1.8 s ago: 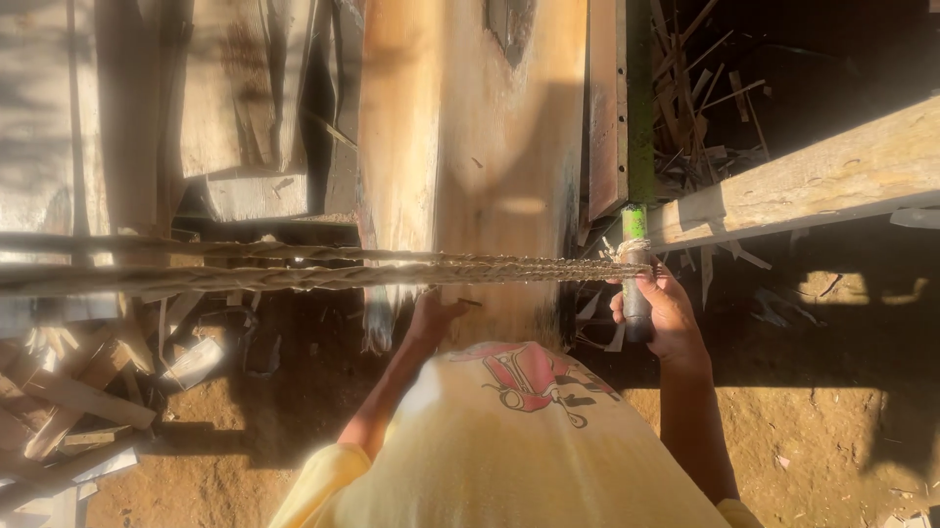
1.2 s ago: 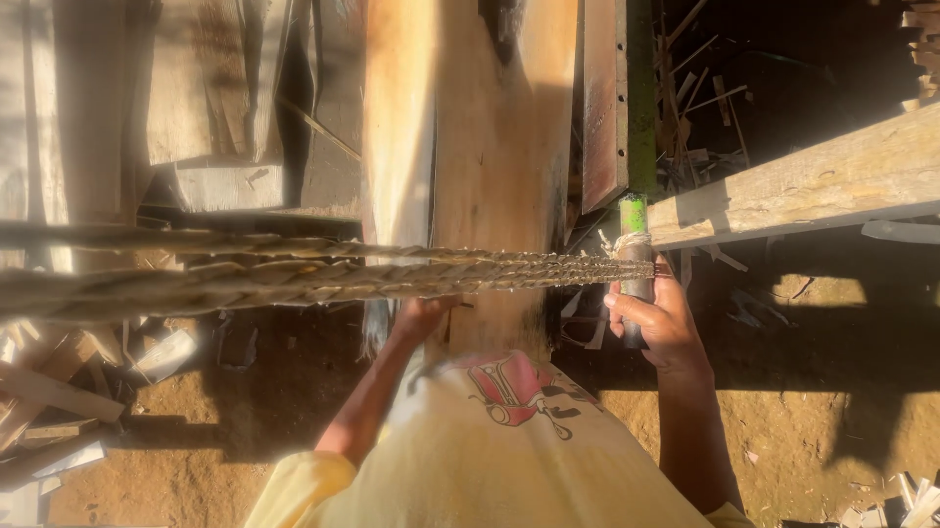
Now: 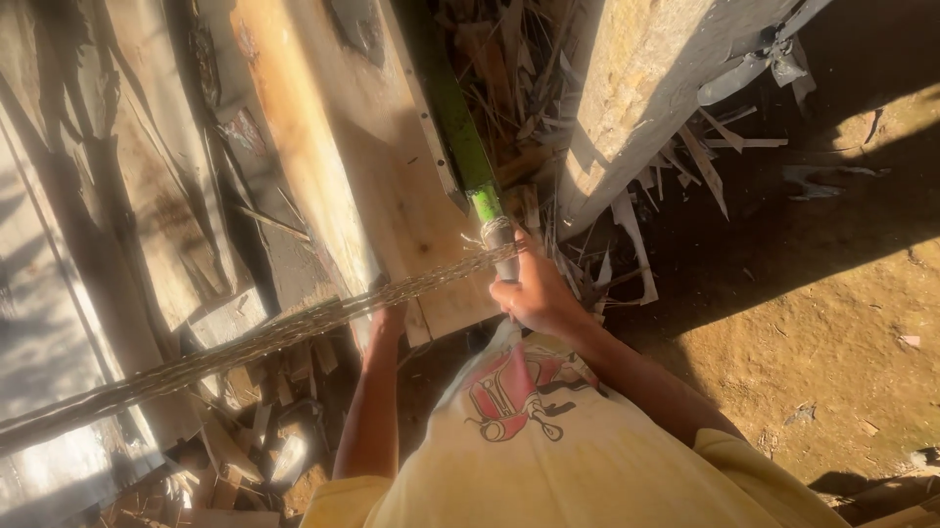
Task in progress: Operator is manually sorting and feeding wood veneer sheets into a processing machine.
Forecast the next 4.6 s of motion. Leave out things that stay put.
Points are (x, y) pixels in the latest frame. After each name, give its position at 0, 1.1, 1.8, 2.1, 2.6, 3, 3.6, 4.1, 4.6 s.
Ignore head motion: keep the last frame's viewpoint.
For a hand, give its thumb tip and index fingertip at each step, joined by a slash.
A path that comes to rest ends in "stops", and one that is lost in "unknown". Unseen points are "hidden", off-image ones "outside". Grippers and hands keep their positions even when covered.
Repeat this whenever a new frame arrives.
green lever cutter blade with handle: (467, 154) (456, 142) (455, 142) (467, 137) (455, 143) (466, 137) (448, 157) (444, 164) (467, 163)
wide veneer sheet with knot hole: (394, 169) (412, 179) (393, 160) (394, 172) (398, 170) (402, 165) (421, 186) (424, 197) (439, 178)
veneer sheet with ragged end: (305, 161) (325, 206) (301, 142) (302, 130) (307, 139) (318, 154) (318, 218) (318, 247) (336, 227)
left hand: (404, 287)/(403, 280) (428, 284)/(421, 288) (416, 288)/(414, 291) (410, 293)/(405, 293) (421, 282)/(410, 285) (416, 294)/(407, 291) (434, 276)/(429, 271) (434, 270)/(428, 263) (430, 226)/(423, 219)
right hand: (497, 286)/(497, 225) (503, 285)/(500, 240) (492, 290)/(493, 235) (497, 288)/(505, 235) (496, 287)/(498, 233) (504, 285)/(509, 229) (505, 290)/(508, 241) (508, 290)/(506, 250) (526, 286)/(526, 247)

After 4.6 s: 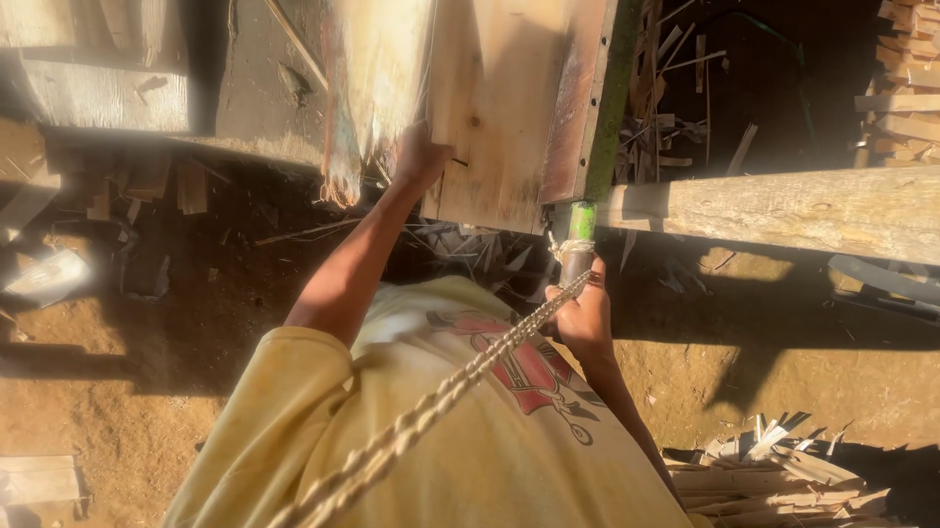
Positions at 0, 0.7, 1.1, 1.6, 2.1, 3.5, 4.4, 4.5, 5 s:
green lever cutter blade with handle: (599, 147) (602, 156) (670, 144) (670, 144) (670, 144) (670, 144) (624, 169) (629, 169) (586, 161)
wide veneer sheet with knot hole: (499, 110) (458, 105) (421, 79) (363, 81) (452, 98) (482, 200) stops
veneer sheet with ragged end: (376, 88) (441, 55) outside (357, 5) (355, 143) stops
narrow veneer strip: hidden hidden (590, 145) (583, 128) (666, 119) (277, 17) (318, 28) (320, 33) (334, 36)
left hand: (449, 148)/(442, 134) (409, 169)/(406, 155) (342, 196)/(340, 183) (266, 229)/(261, 222) (386, 165)/(383, 159) outside (438, 74)/(435, 76) (442, 75)/(438, 77) (448, 76)/(440, 74)
right hand: (550, 288)/(568, 251) (542, 274)/(558, 245) (547, 234)/(560, 226) (551, 204)/(555, 207) (627, 198)/(626, 208) (673, 182)/(698, 154) (582, 278)/(594, 254) (588, 280)/(602, 254) (550, 267)/(567, 247)

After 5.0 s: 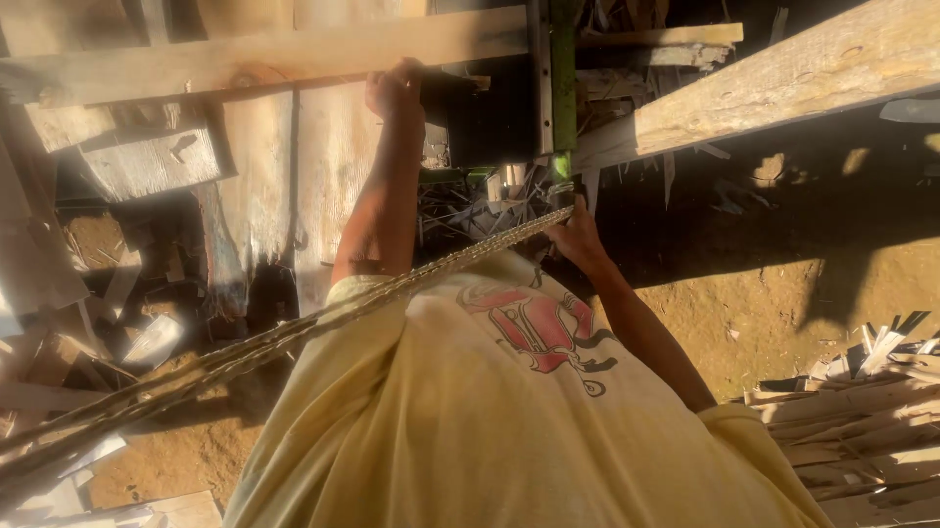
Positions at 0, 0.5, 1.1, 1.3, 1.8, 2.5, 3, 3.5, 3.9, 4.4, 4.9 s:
green lever cutter blade with handle: (561, 110) (593, 91) (612, 81) (609, 83) (622, 83) (609, 100) (581, 56) stops
wide veneer sheet with knot hole: (335, 161) (335, 161) (335, 161) (335, 161) (335, 161) (335, 161) (335, 161) (335, 161) (335, 161) (299, 112) (310, 109)
veneer sheet with ragged end: (257, 161) (257, 161) (257, 161) (257, 161) (257, 161) (257, 161) (257, 161) (257, 161) (257, 161) (161, 108) (187, 76)
narrow veneer strip: (279, 59) (379, 69) (325, 99) (294, 43) (302, 9) (331, 105) (339, 134) (239, 206) outside hidden hidden
left hand: (404, 65)/(395, 66) (387, 89)/(377, 62) (244, 116)/(255, 116) (226, 36)/(236, 46) (247, 15)/(252, 21) (314, 110)/(308, 100) (331, 157)/(328, 141) (299, 240)/(288, 229) (61, 384)/(40, 378) (285, 251)/(266, 250) (293, 247)/(279, 245)
right hand: (552, 227)/(566, 204) (575, 227)/(586, 208) (590, 215)/(603, 196) (586, 214)/(601, 193) (606, 214)/(624, 184) (587, 222)/(605, 211) (573, 208)/(550, 193) (432, 252)/(427, 236) (142, 333)/(103, 290) (394, 227)/(396, 215) (378, 230)/(373, 217)

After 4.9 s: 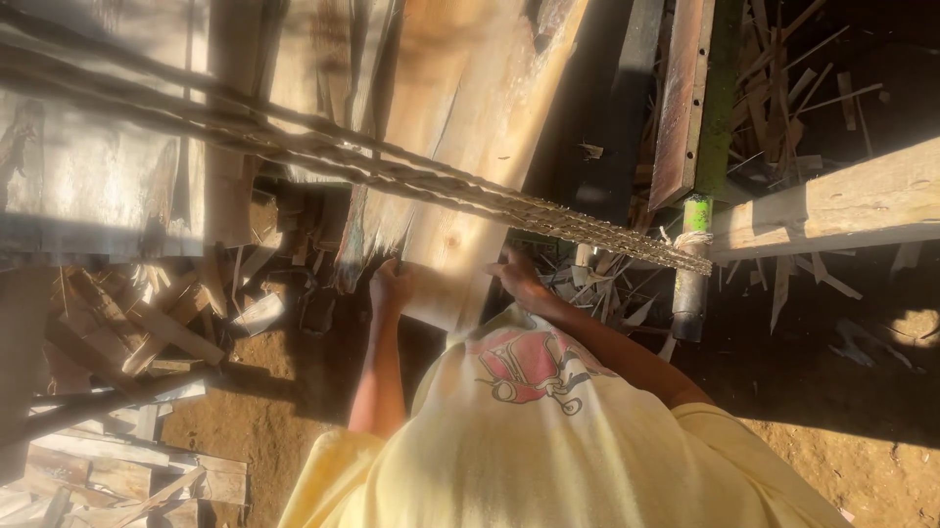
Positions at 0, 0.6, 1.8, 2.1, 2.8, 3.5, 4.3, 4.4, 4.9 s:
green lever cutter blade with handle: (708, 147) (708, 147) (708, 147) (708, 147) (708, 147) (715, 182) (722, 175) (729, 173) (713, 171)
wide veneer sheet with knot hole: (492, 147) (544, 144) (474, 161) (478, 171) (494, 176) (504, 190) (516, 163) (517, 158) (528, 147)
veneer sheet with ragged end: (414, 110) (450, 108) (571, 130) (580, 153) (583, 162) (597, 173) (613, 155) (616, 147) (621, 135)
left hand: (409, 263)/(397, 259) (425, 248)/(403, 242) (427, 239)/(439, 235) (434, 251)/(441, 234) (463, 245)/(460, 222) (443, 245)/(456, 216) (492, 210)/(484, 165) (492, 204)/(484, 160) (498, 181)/(492, 148)
right hand: (485, 265)/(483, 254) (573, 226)/(568, 212) (559, 269)/(578, 246) (578, 271)/(579, 261) (619, 277)/(618, 262) (673, 303)/(691, 274) (681, 298)/(693, 269) (689, 295)/(701, 266) (676, 290)/(687, 262)

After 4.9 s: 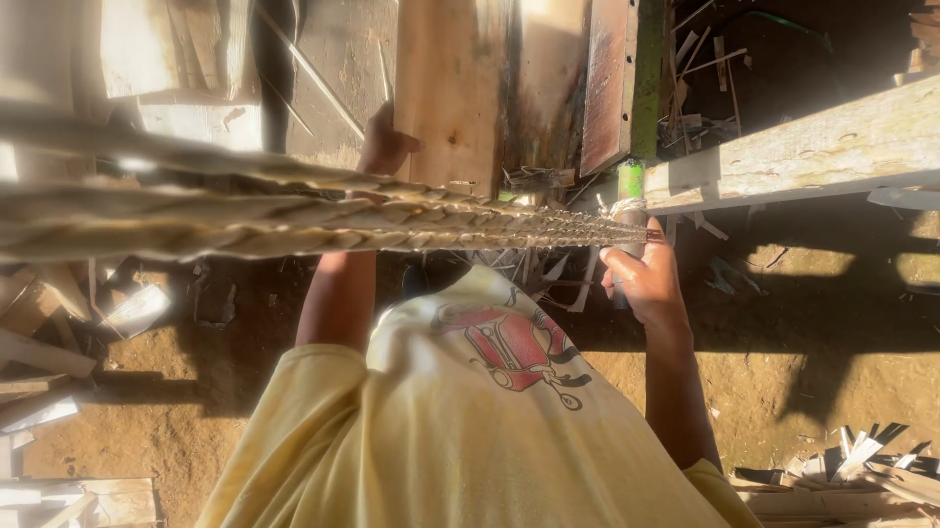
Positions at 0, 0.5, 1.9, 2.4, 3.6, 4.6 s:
green lever cutter blade with handle: (639, 125) (626, 124) (638, 116) (629, 127) (608, 119) (607, 168)
wide veneer sheet with knot hole: (448, 103) (446, 119) (463, 118) (458, 110) (458, 73) (489, 133)
veneer sheet with ragged end: (546, 88) (540, 90) (552, 106) (549, 99) (532, 58) (564, 147)
left hand: (419, 143)/(410, 106) (420, 142)/(405, 104) (431, 195)/(423, 153) (426, 180)/(422, 146) (422, 154)/(413, 121) (458, 170)/(457, 144)
right hand: (607, 251)/(617, 222) (595, 247)/(607, 222) (600, 244)/(604, 235) (589, 256)/(596, 235) (564, 259)/(581, 240) (566, 284)/(581, 266)

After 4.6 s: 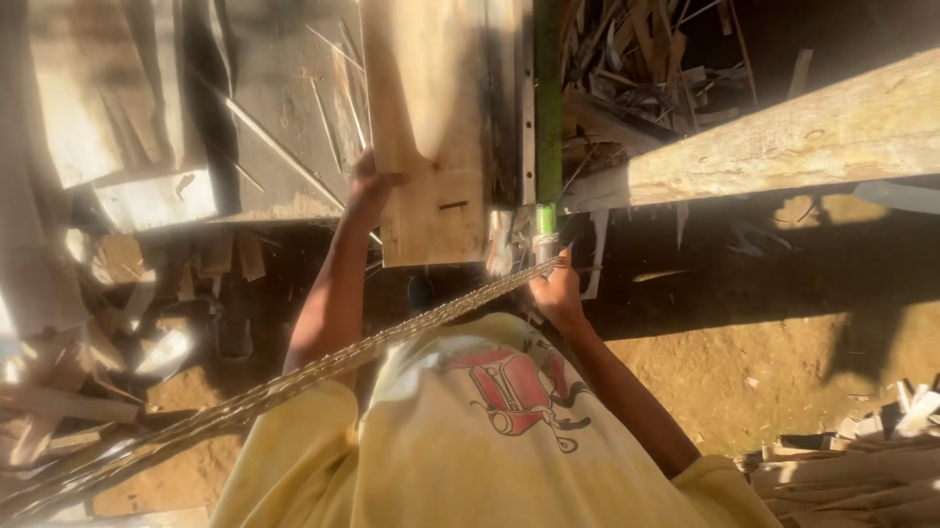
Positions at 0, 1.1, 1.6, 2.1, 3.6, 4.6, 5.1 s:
green lever cutter blade with handle: (546, 147) (542, 98) (542, 98) (542, 98) (542, 98) (542, 98) (561, 142)
wide veneer sheet with knot hole: (426, 132) (388, 113) (380, 111) (416, 163) stops
veneer sheet with ragged end: (499, 132) (479, 90) (449, 61) (457, 161) stops
veneer strip with dark jagged tip: hidden hidden outside outside outside (227, 149) (267, 116)
left hand: (401, 178)/(397, 151) (366, 183)/(357, 167) (360, 199)/(351, 185) (361, 217)/(337, 196) (569, 38)/outside (243, 127)/(232, 106) (361, 103)/(363, 101)
right hand: (533, 271)/(547, 249) (498, 156)/(497, 127) (470, 105)/(464, 80) (552, 135)/(551, 122) (590, 38)/outside (607, 227)/(617, 187) (555, 267)/(570, 231)

